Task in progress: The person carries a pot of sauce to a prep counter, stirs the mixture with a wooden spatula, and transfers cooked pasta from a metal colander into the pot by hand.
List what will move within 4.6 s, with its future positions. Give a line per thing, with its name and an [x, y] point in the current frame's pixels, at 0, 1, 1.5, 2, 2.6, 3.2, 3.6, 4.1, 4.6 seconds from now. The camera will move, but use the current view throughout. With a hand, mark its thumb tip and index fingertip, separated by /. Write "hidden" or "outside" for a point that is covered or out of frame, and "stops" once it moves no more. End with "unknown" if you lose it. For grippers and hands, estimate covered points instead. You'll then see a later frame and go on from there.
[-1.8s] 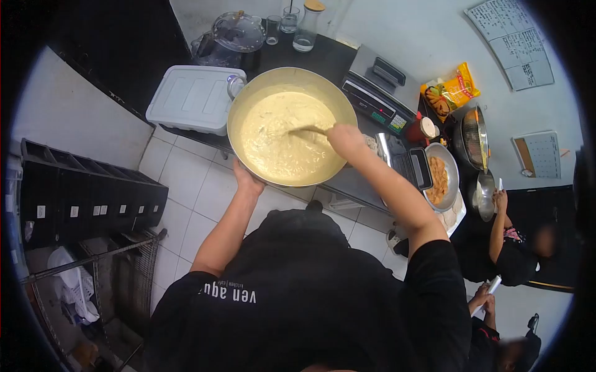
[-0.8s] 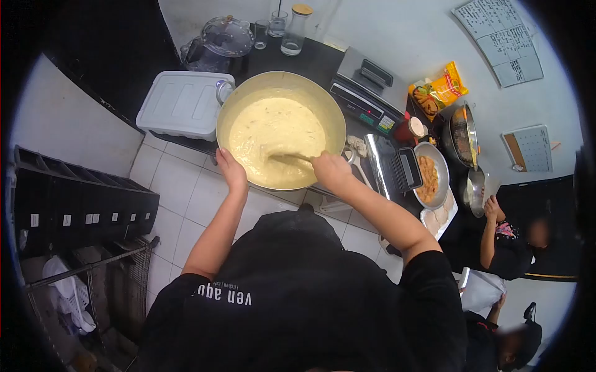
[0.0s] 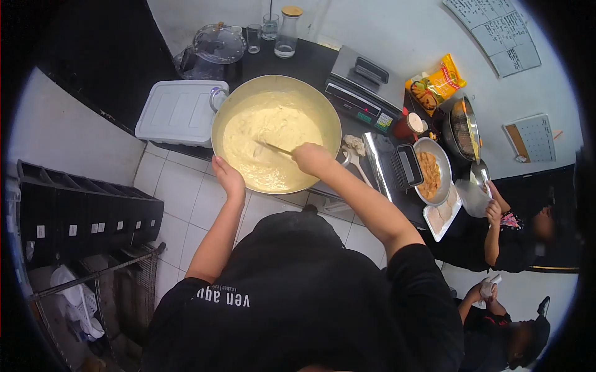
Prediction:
wooden spatula: [284, 152] [305, 169] stops
left hand: [218, 158]/[217, 154] [223, 241]/[224, 244] [188, 241]/[182, 243] outside/[412, 355] [447, 317]/[447, 283] [128, 362]/[98, 344] [85, 368]/[82, 371] outside outside
right hand: [301, 158]/[301, 159] [304, 176]/[300, 155] [281, 163]/[280, 134] [291, 162]/[290, 158] [237, 211]/[232, 207] [132, 327]/[131, 327] [110, 338]/[109, 339] outside unknown

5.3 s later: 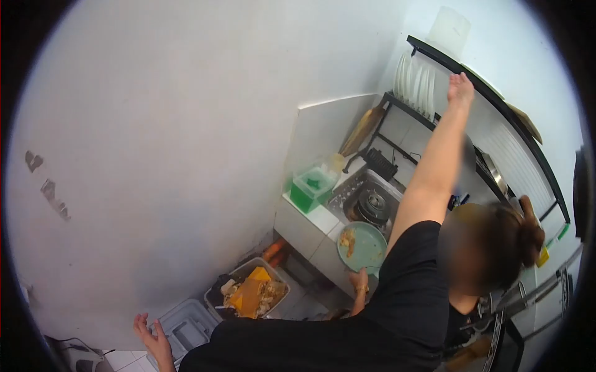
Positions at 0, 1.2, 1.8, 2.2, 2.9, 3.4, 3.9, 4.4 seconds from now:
white foam tray: [481, 80] [471, 60] [92, 222] outside hidden hidden hidden hidden
left hand: [155, 323]/[144, 317] [179, 304]/[166, 297] outside unknown
right hand: [460, 73]/[458, 73] [477, 60]/[474, 61] [180, 214]/[170, 199] unknown

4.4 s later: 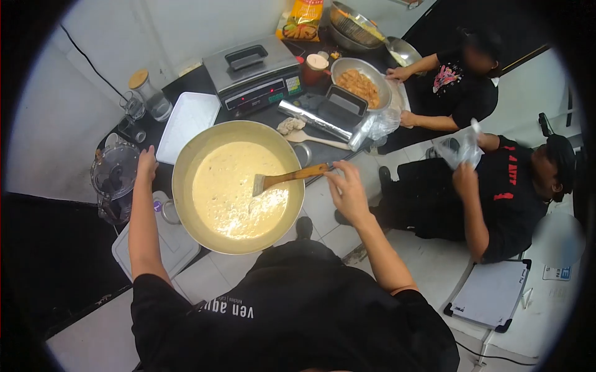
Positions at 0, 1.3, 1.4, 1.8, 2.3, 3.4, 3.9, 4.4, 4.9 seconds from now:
metal colander with orange handles: [356, 25] [356, 25] [356, 25] [355, 26] [358, 26] [283, 56] [191, 215] [182, 207] [209, 251]
cooked pasta: hidden [368, 26] [368, 26] [368, 26] [367, 28] [312, 47] [220, 218] [201, 203] [219, 238]
left hand: [152, 146]/[149, 150] [310, 105]/[284, 96] [330, 80]/[308, 68] [366, 32]/[344, 27] [362, 26]/[345, 26] [294, 64]/[265, 59] [167, 322]/[143, 278] [197, 276]/[148, 274] [227, 324]/[193, 325]
right hand: [332, 181]/[329, 173] [386, 47]/[380, 57] [385, 43]/[379, 55] [375, 39]/[369, 43] [376, 44]/[371, 45] [346, 68]/[334, 65] [262, 179]/[248, 180] [219, 132]/[206, 149] [232, 166]/[229, 174]

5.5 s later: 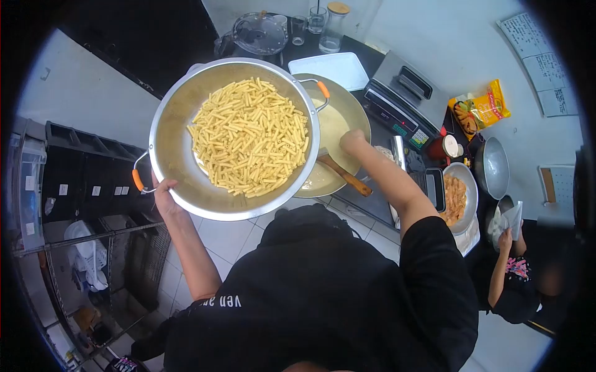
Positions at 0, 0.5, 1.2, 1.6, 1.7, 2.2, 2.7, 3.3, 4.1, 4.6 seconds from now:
metal colander with orange handles: [234, 139] [237, 138] [238, 138] [235, 139] [234, 139] [236, 139] [234, 131] [245, 124] [254, 108] [247, 115]
cooked pasta: [249, 138] [252, 137] [256, 137] [251, 138] [250, 139] [252, 138] [237, 120] [239, 117] [245, 114] [244, 120]
left hand: [174, 184]/[162, 160] [174, 182]/[165, 156] [173, 180]/[165, 156] [164, 173]/[162, 154] [149, 173]/[157, 153] [175, 113]/[173, 113] [178, 102]/[187, 88] [194, 75]/[197, 64] [206, 69]/[208, 60] [195, 78]/[195, 69]
right hand: [349, 148]/[348, 146] [369, 134]/[356, 122] [451, 253]/[443, 275] [312, 99]/[324, 97] [308, 99]/[320, 95] [316, 94]/[326, 86] [303, 100]/[321, 86] [239, 132]/[239, 97] [225, 80]/[241, 34] [229, 98]/[235, 60]

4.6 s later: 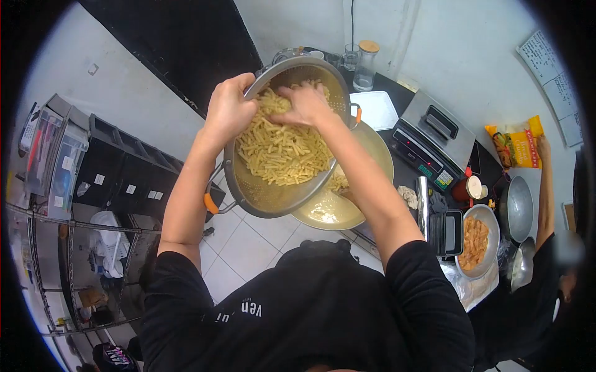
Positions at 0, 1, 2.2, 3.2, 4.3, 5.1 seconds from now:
metal colander with orange handles: [287, 136] [290, 123] [298, 113] [304, 99] [319, 108] [329, 103]
cooked pasta: [284, 141] [291, 136] [308, 148] [313, 160] [329, 187] [329, 187]
left hand: [249, 99]/[249, 93] [256, 94]/[252, 89] [271, 83]/[277, 76] [262, 82]/[260, 78] [269, 96]/[268, 92] [274, 90]/[269, 89]
right hand: [273, 121]/[280, 90] [296, 106]/[301, 77] [319, 103]/[323, 86] [301, 119]/[308, 111] [288, 119]/[281, 105] [304, 160]/[307, 138]

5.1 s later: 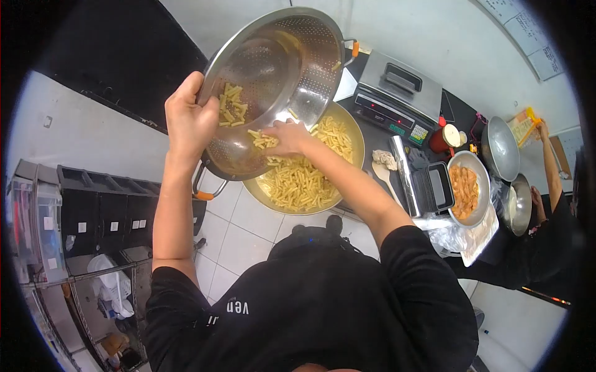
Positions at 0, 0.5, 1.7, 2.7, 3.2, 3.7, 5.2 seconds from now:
metal colander with orange handles: [270, 93] [253, 95] [262, 90] [263, 99] [270, 112] [274, 107] [261, 83]
left hand: [206, 98]/[199, 98] [189, 100]/[187, 98] [196, 112]/[190, 111] [198, 122]/[191, 123] [202, 132]/[193, 133] [204, 126]/[195, 127] [200, 99]/[192, 97]
right hand: [266, 156]/[264, 131] [316, 115]/[315, 113] [239, 138]/[239, 124] [283, 141]/[287, 134] [268, 122]/[269, 108] [294, 137]/[290, 125] [270, 129]/[270, 121]

